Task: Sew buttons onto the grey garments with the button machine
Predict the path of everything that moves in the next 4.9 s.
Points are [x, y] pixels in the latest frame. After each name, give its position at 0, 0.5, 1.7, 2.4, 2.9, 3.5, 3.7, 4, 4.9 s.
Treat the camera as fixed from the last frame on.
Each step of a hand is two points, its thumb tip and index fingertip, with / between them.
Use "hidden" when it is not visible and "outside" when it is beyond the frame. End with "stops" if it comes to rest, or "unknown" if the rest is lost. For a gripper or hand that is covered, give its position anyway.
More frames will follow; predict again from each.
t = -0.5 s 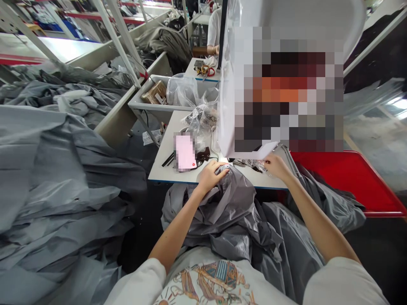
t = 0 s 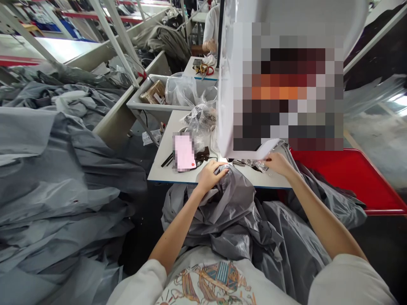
right hand: [262, 162]/[260, 164] [260, 162]/[262, 159] [229, 163]/[232, 170] [231, 171]/[225, 164] [244, 172]/[239, 166] [233, 164]/[233, 164] [231, 164]/[230, 163] [227, 166]/[226, 166] [227, 167]/[228, 164]

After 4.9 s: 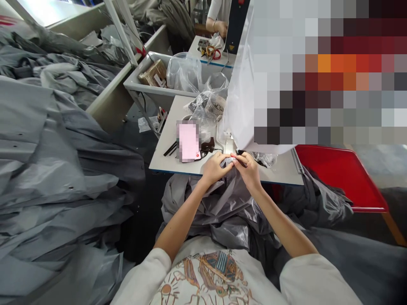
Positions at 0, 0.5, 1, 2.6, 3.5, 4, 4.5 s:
right hand: [234, 160]/[236, 157] [242, 162]/[238, 161] [242, 162]/[236, 159] [255, 151]/[254, 153] [257, 148]/[256, 149] [246, 157]/[243, 158] [237, 160]/[234, 161]

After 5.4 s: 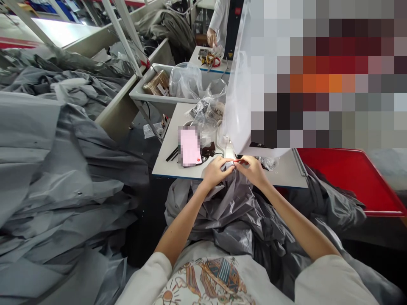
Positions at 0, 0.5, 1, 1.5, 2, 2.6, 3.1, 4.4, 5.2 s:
grey garment: [226, 212] [226, 213] [226, 220] [225, 221] [227, 221] [224, 217] [226, 215] [234, 233] [218, 220]
left hand: [233, 167]/[234, 161] [233, 167]/[234, 161] [233, 167]/[233, 161] [233, 167]/[233, 161] [233, 167]/[233, 161] [233, 167]/[233, 161] [230, 163]/[228, 159] [200, 258]/[205, 264] [128, 216]/[128, 213]
right hand: [236, 163]/[235, 163] [244, 161]/[242, 164] [240, 159]/[242, 165] [240, 160]/[241, 163] [240, 160]/[241, 163] [242, 160]/[241, 164] [248, 157]/[246, 163] [256, 278]/[250, 281] [262, 221]/[260, 213]

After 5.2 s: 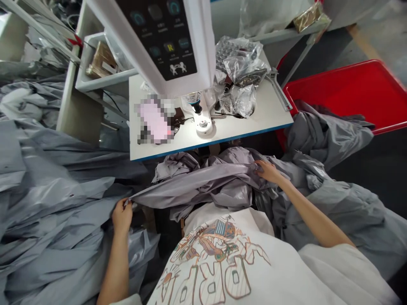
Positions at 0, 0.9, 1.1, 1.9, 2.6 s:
grey garment: [213, 182] [228, 177] [238, 186] [215, 192] [224, 193]
left hand: [131, 201]/[131, 199] [203, 188]/[201, 173] [215, 197]/[223, 187] [202, 192]/[203, 183] [193, 190]/[199, 186]
right hand: [256, 171]/[254, 165] [269, 190]/[265, 192] [276, 228]/[268, 228] [226, 182]/[225, 179] [255, 201]/[252, 200]

